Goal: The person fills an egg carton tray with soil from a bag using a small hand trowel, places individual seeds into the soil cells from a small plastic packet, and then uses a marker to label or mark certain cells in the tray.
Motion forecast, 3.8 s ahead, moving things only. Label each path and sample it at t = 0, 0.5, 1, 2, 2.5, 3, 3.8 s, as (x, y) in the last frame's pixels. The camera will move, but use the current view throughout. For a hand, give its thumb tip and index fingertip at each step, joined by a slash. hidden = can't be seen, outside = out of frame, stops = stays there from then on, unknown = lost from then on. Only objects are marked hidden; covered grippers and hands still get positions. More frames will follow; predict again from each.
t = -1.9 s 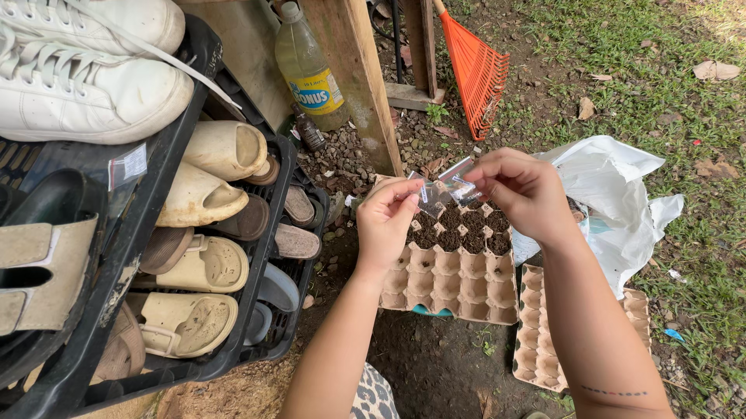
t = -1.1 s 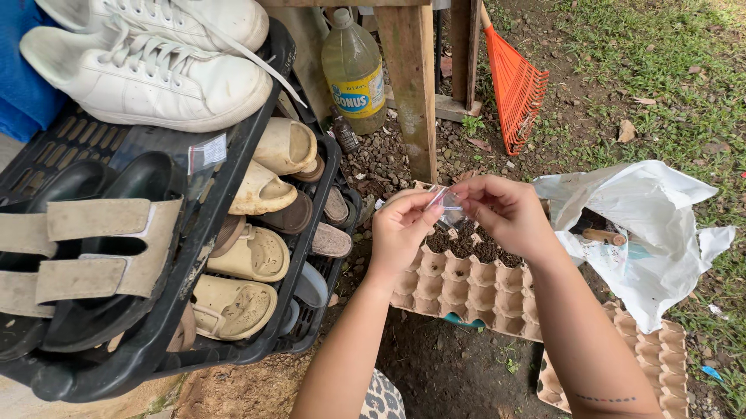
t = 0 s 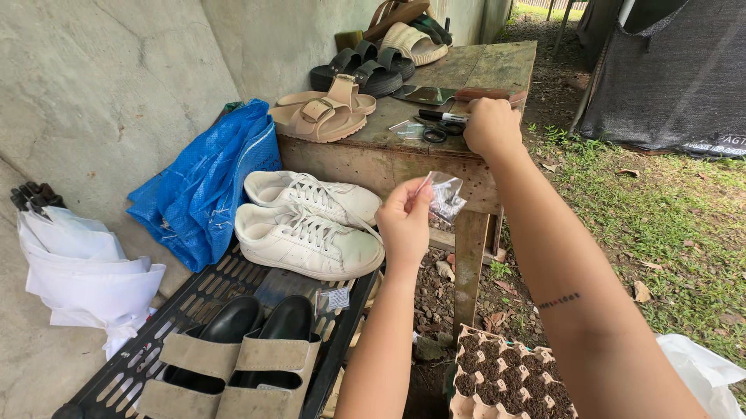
small clear plastic seed packets: (444, 196) (460, 132) (470, 128) hidden hidden hidden hidden
white and black marker: (446, 116) (522, 114) (587, 252) (633, 413) (648, 416) (646, 410) (561, 376)
black marker cap: (430, 114) (498, 112) (549, 247) (598, 357) (618, 404) (582, 396) (523, 383)
left hand: (427, 188)/(428, 181) (448, 130)/(452, 121) (540, 268)/(544, 235) outside/(543, 408) outside/(551, 405) (537, 417)/(550, 395) (519, 385)/(512, 367)
right hand: (476, 125)/(466, 114) (552, 112)/(551, 109) (592, 252)/(593, 248) (595, 404)/(603, 399) (609, 406)/(617, 403) (606, 403)/(611, 398) (518, 371)/(529, 375)

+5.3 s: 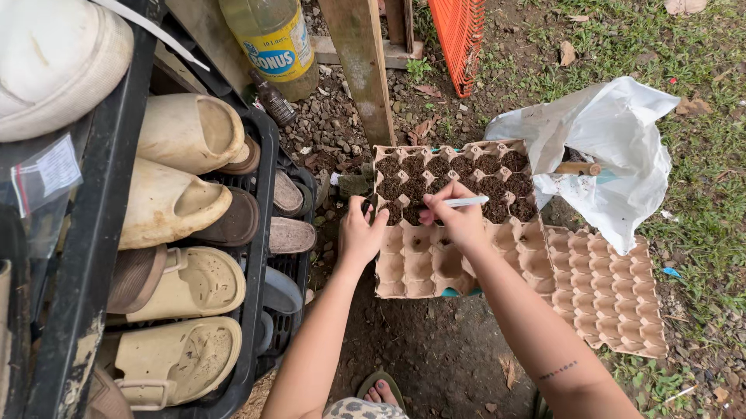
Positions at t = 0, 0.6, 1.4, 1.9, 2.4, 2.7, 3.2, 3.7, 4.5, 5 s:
white and black marker: (459, 203) (444, 211) (467, 203) (471, 208) (470, 208) (470, 207) (488, 202) (502, 206) (529, 206) (495, 216)
black marker cap: (368, 206) (373, 208) (373, 208) (372, 209) (372, 209) (372, 209) (373, 209) (370, 209) (393, 213) (443, 234)
left hand: (383, 210)/(368, 205) (379, 213)/(374, 206) (380, 213)/(375, 207) (378, 215)/(372, 208) (379, 215)/(373, 210) (377, 215)/(372, 209) (378, 213)/(372, 207) (378, 215)/(372, 211) (391, 215)/(386, 209) (443, 240)/(440, 226)
right hand: (429, 198)/(436, 201) (415, 206)/(427, 216) (431, 198)/(442, 209) (442, 204)/(455, 215) (440, 204)/(453, 215) (441, 204)/(455, 215) (453, 198)/(466, 211) (473, 200)/(485, 214) (496, 198)/(508, 212) (466, 210)/(478, 221)

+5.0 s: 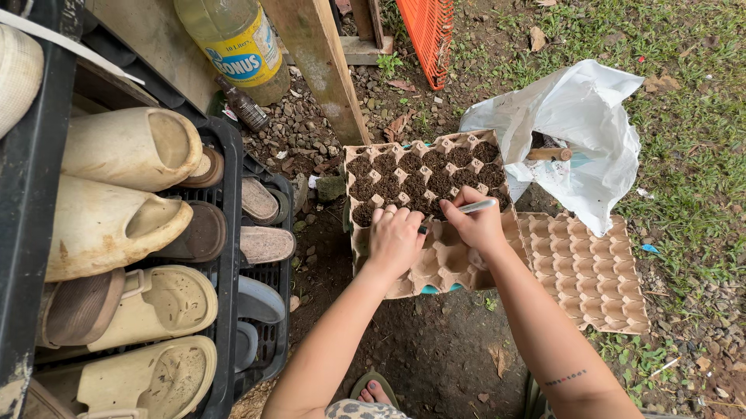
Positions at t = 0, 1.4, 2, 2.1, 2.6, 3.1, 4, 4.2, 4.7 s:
white and black marker: (472, 207) (489, 207) (493, 206) (493, 206) (495, 205) (524, 199) stops
right hand: (443, 203)/(456, 213) (461, 203)/(474, 212) (465, 201)/(478, 212) (465, 202)/(477, 213) (464, 202)/(476, 212) (492, 188)/(501, 202) (491, 198)/(502, 210) stops

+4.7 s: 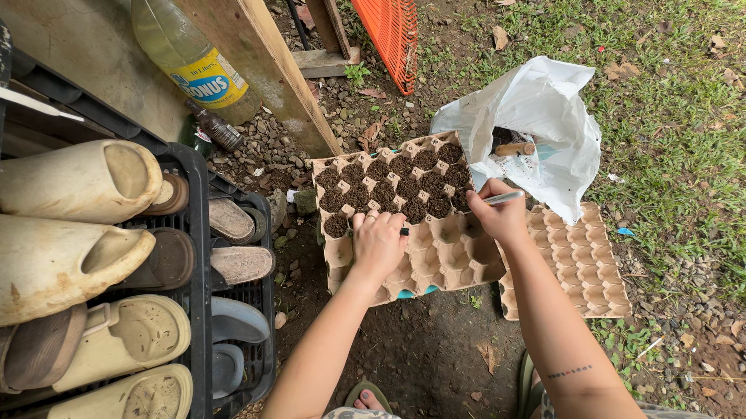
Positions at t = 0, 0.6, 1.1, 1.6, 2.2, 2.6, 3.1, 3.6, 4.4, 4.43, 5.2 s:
white and black marker: (499, 199) (472, 202) (429, 190) outside outside outside outside hidden hidden hidden hidden
black marker cap: (404, 232) (404, 218) (399, 214) outside outside outside hidden hidden hidden hidden hidden
black-handled scissors: hidden hidden hidden hidden hidden hidden hidden (342, 158) (335, 231) stops
left hand: (405, 236)/(401, 220) (409, 224)/(405, 212) (409, 219)/(401, 215) outside outside outside outside (327, 192)/(313, 182) (350, 241)/(347, 241) (349, 240)/(346, 241) (357, 239)/(345, 238)
right hand: (471, 194)/(482, 205) (465, 181)/(446, 203) (405, 184)/(398, 189) outside outside outside outside (365, 158)/(363, 148) (354, 244)/(371, 238) (354, 244)/(370, 239) (347, 238)/(360, 236)

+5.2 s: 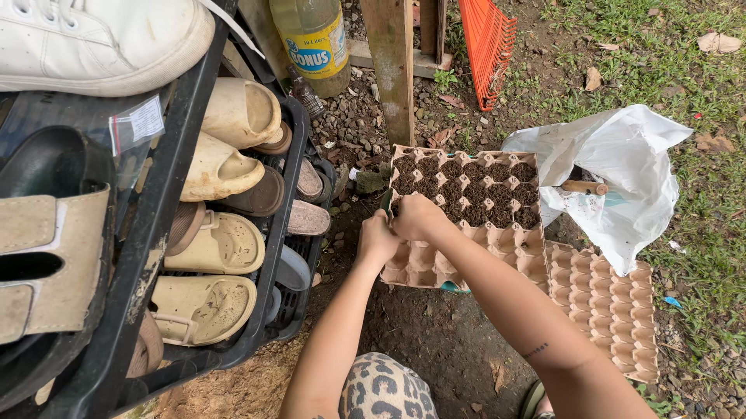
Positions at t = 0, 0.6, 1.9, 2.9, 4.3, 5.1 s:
black-handled scissors: (396, 208) (391, 211) (417, 205) (413, 219) (435, 228) (461, 219)
left hand: (400, 231)/(389, 227) (401, 221)/(392, 215) (386, 219)/(385, 218) (388, 221)/(385, 219) (429, 246)/(421, 243) (457, 254)/(449, 244)
right hand: (395, 225)/(406, 228) (401, 228)/(410, 227) (419, 220)/(434, 219) (412, 232)/(423, 232) (435, 233)/(445, 232) (462, 233)/(472, 230)

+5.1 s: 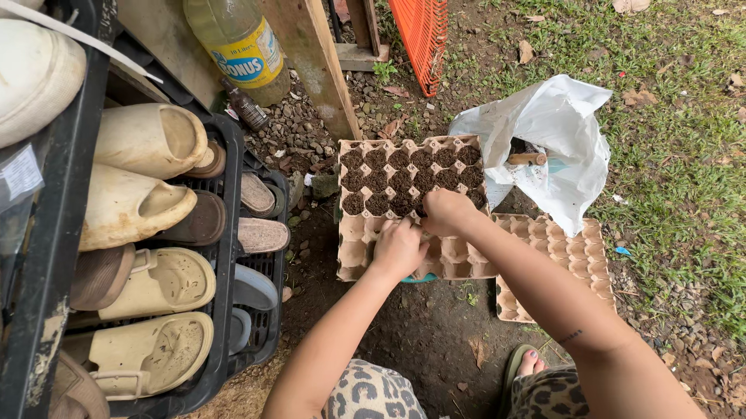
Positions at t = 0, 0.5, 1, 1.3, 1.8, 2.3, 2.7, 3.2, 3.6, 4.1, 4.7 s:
black-handled scissors: (421, 213) (425, 220) (420, 224) (422, 225) (448, 216) (447, 219) (463, 210) (472, 219) (468, 220) (471, 195) outside
left hand: (426, 246)/(417, 238) (422, 249)/(415, 241) (422, 244)/(416, 239) (424, 247)/(413, 242) (444, 246)/(437, 238) (443, 248)/(437, 241) (445, 248)/(441, 245) (448, 250)/(446, 242) (444, 247)/(442, 244) (448, 241)/(446, 238) outside/(266, 17)
right hand: (427, 225)/(437, 221) (428, 233)/(438, 226) (430, 236)/(435, 231) (431, 234)/(438, 228) (449, 229)/(459, 218) (450, 235)/(459, 228) (463, 222)/(477, 215) (473, 234)/(485, 224) (471, 234)/(480, 227) (471, 210)/(484, 206) outside

